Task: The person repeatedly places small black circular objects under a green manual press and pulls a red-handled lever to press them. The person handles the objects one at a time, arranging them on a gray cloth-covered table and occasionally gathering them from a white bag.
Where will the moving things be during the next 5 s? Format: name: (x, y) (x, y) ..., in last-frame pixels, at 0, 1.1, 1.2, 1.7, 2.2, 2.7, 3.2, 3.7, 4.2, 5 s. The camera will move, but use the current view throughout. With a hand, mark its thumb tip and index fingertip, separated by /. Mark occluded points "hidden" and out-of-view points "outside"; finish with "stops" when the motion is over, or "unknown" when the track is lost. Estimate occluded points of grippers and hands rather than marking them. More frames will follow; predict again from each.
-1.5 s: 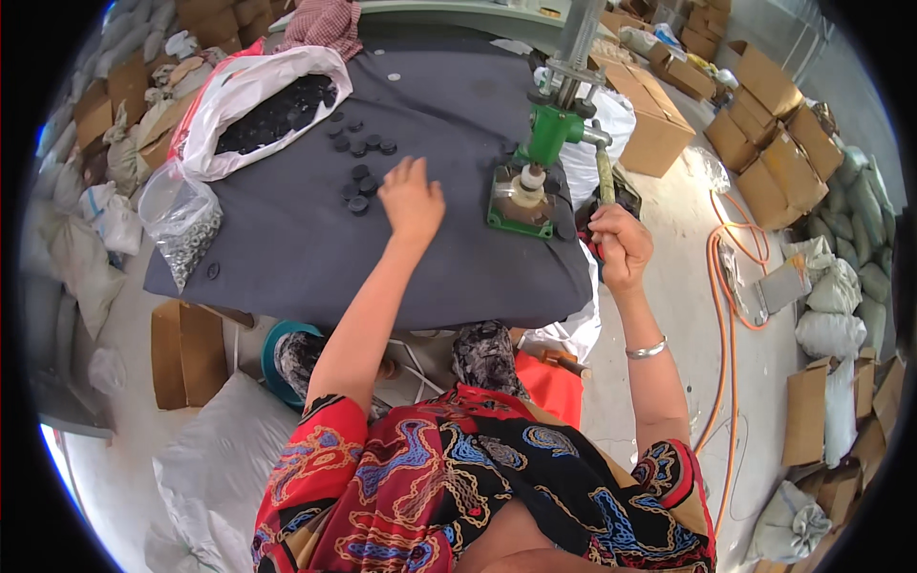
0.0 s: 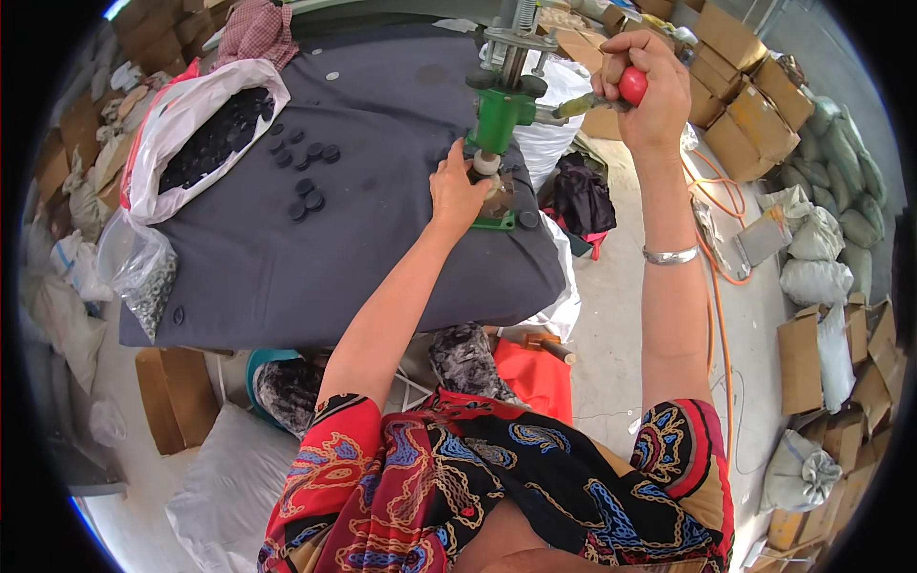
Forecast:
press lever with red knob: (590, 102) (581, 122) (582, 117) (587, 104) (587, 109) (566, 173) (577, 123) (588, 105) (585, 117) (570, 162)
small black disc: (314, 199) (369, 212) (369, 214) (446, 196) (476, 174) hidden hidden hidden hidden hidden
small black disc: (297, 211) (297, 211) (297, 211) (297, 211) (297, 211) (297, 211) (319, 211) (460, 185) (475, 172) hidden
small black disc: (304, 188) (304, 188) (304, 188) (304, 188) (304, 188) (304, 188) (304, 188) (304, 188) (304, 188) (329, 205)
left hand: (489, 184)/(458, 142) (380, 221)/(371, 197) (375, 219)/(362, 195) (448, 207)/(435, 170) (486, 185)/(462, 143) (433, 187)/(417, 153) (324, 222)/(309, 204) (462, 198)/(448, 158) (486, 183)/(458, 144) (338, 203)/(333, 183)
right hand: (636, 52)/(605, 47) (622, 93)/(596, 90) (624, 83)/(597, 80) (631, 54)/(602, 50) (634, 72)/(603, 67) (572, 233)/(560, 228) (617, 108)/(592, 106) (630, 58)/(602, 54) (631, 95)/(602, 91) (587, 204)/(572, 203)

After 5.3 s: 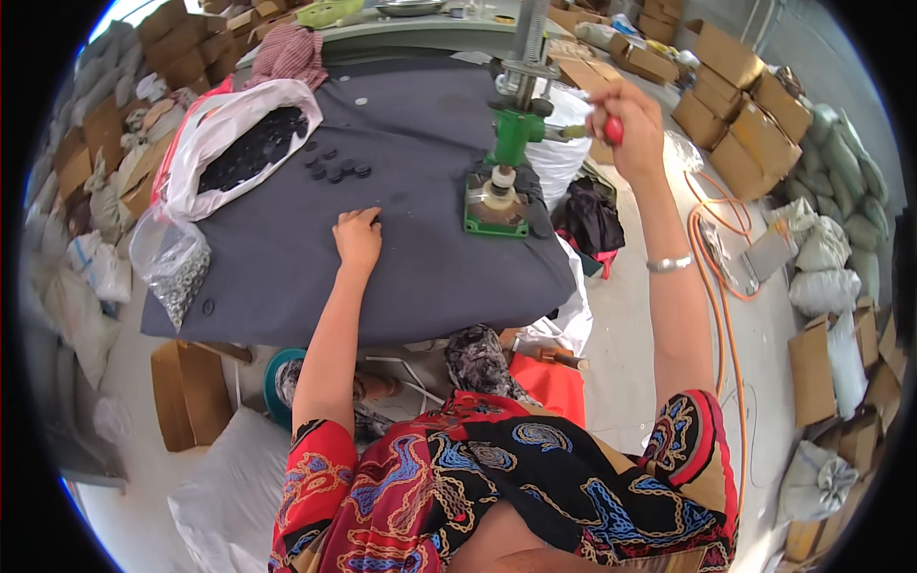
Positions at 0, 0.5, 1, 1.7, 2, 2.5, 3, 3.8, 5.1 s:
press lever with red knob: (580, 132) (588, 117) (577, 165) (570, 173) (572, 174) (571, 177) (580, 157) (587, 123) (576, 178)
small black disc: (374, 219) (494, 189) (492, 184) hidden hidden hidden hidden hidden hidden
small black disc: (362, 169) (362, 169) (362, 169) (362, 169) (369, 171) (397, 223) (400, 220) (495, 187) hidden
left hand: (378, 225)/(376, 205) (499, 202)/(480, 161) (496, 196)/(477, 156) (356, 146)/(336, 140) (370, 158)/(351, 152) (396, 196)/(387, 175) (403, 235)/(406, 216) (501, 201)/(477, 159) (460, 194)/(453, 166)
right hand: (611, 105)/(592, 104) (620, 71)/(597, 70) (588, 211)/(576, 206) (578, 236)/(572, 234) (581, 238)/(576, 239) (574, 232)/(566, 226) (598, 179)/(584, 179) (618, 82)/(595, 81) (573, 234)/(566, 230)

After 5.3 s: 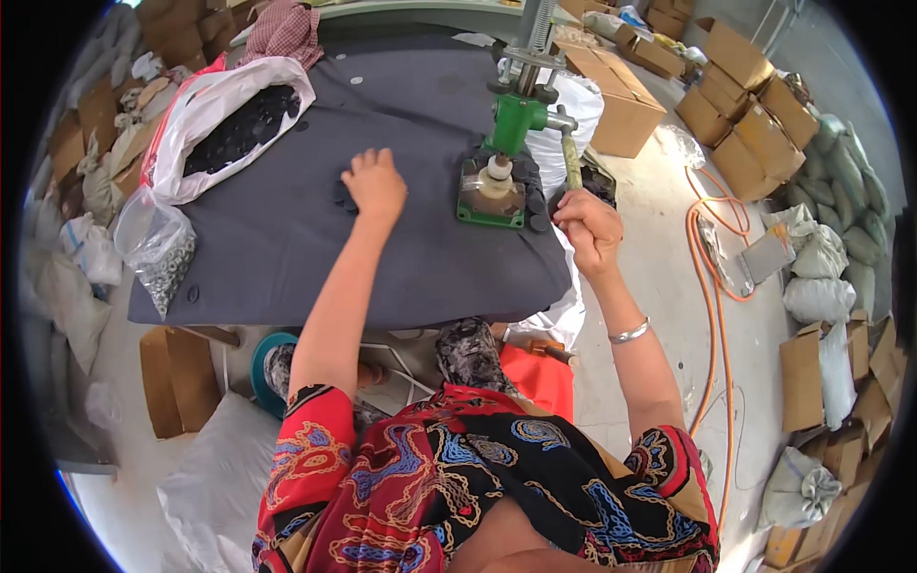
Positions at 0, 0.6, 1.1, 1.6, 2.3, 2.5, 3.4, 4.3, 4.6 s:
press lever with red knob: (572, 166) (582, 131) (581, 128) (572, 167) (594, 124) (593, 117) (589, 114) (572, 168) (577, 148)
small black disc: (382, 182) (486, 174) (484, 172) hidden hidden hidden hidden hidden hidden
small black disc: (365, 174) (365, 174) (365, 174) hidden hidden hidden (482, 180) hidden hidden
left hand: (392, 170)/(388, 154) (496, 188)/(474, 141) (496, 183)/(468, 141) (378, 166)/(372, 160) (415, 198)/(414, 182) (415, 201)/(418, 185) (483, 190)/(466, 150) (409, 187)/(400, 166) (384, 203)/(376, 182)
right hand: (573, 222)/(563, 217) (614, 118)/(594, 116) (616, 118)/(595, 117) (564, 231)/(557, 226) (605, 94)/(590, 95) (605, 82)/(590, 82) (616, 70)/(597, 70) (564, 229)/(559, 225) (580, 184)/(565, 184)

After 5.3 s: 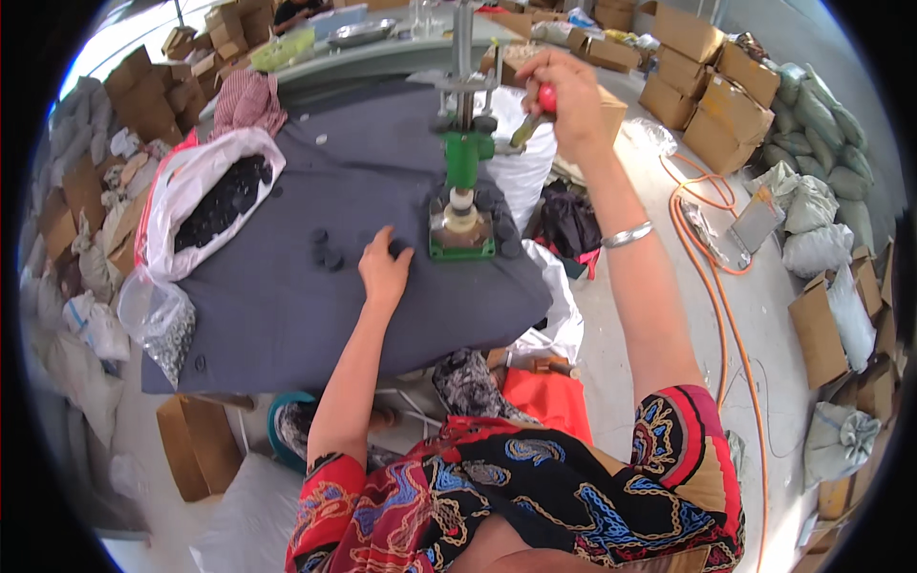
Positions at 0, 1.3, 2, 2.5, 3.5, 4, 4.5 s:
press lever with red knob: (527, 127) (521, 187) (508, 126) (530, 128) (527, 125) (525, 125) (520, 143)
small black disc: (397, 249) (424, 216) hidden hidden hidden hidden hidden
small black disc: (332, 261) (332, 261) hidden hidden (364, 274) (445, 215) (450, 209)
left hand: (406, 252)/(390, 230) (437, 222)/(419, 188) (338, 264)/(319, 244) (356, 271)/(340, 253) (366, 282)/(361, 265) (449, 227)/(431, 195) (465, 218)/(436, 187)
right hand: (540, 72)/(520, 77) (509, 257)/(506, 255) (507, 137)/(492, 138) (527, 76)/(513, 81) (534, 73)/(516, 78) (539, 68)/(517, 73) (546, 111)/(525, 114)

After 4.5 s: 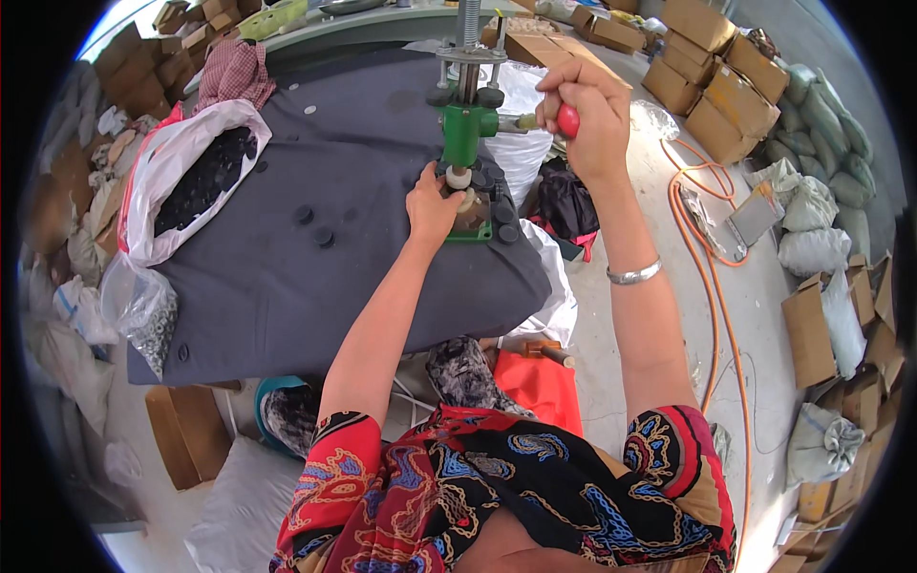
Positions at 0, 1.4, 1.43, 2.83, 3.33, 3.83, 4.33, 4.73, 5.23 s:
press lever with red knob: (533, 122) (539, 110) (538, 110) (531, 126) (537, 105) (537, 110) (530, 161) (549, 99) (562, 97)
small black disc: (324, 236) (436, 201) (438, 200) hidden hidden hidden hidden hidden hidden
small black disc: (304, 215) (304, 215) (304, 215) hidden (434, 197) (449, 189) hidden hidden hidden
left hand: (462, 196)/(432, 162) (445, 209)/(429, 175) (446, 207)/(431, 173) (322, 223)/(315, 205) (437, 205)/(420, 167) (465, 196)/(433, 162) (425, 161)/(428, 155) (445, 148)/(446, 159) (462, 134)/(475, 148)
right hand: (566, 88)/(542, 90) (569, 52)/(543, 54) (569, 52)/(543, 55) (560, 104)/(541, 108) (565, 41)/(539, 49) (565, 53)/(540, 56) (534, 220)/(524, 218) (547, 36)/(524, 44) (529, 18)/(516, 34)

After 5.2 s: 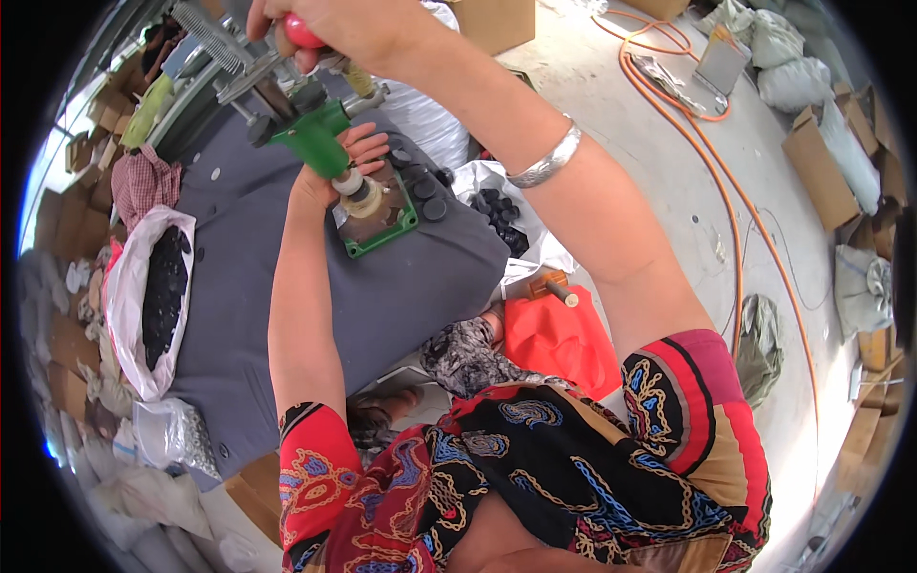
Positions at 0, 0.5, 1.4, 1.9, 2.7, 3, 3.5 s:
press lever with red knob: (341, 69) (343, 65) (336, 44) stops
left hand: (345, 126)/(371, 129) (278, 256)/(294, 243) (331, 316)/(329, 305) (336, 316)/(332, 304) (339, 311)/(336, 301) (337, 313)/(335, 302) (246, 418)/(234, 413)
right hand: (262, 7)/(257, 36) (251, 3)/(244, 29) (393, 146)/(388, 138) (440, 182)/(437, 163) (404, 229)/(388, 217) (405, 220)/(389, 207) (408, 208)/(395, 195)

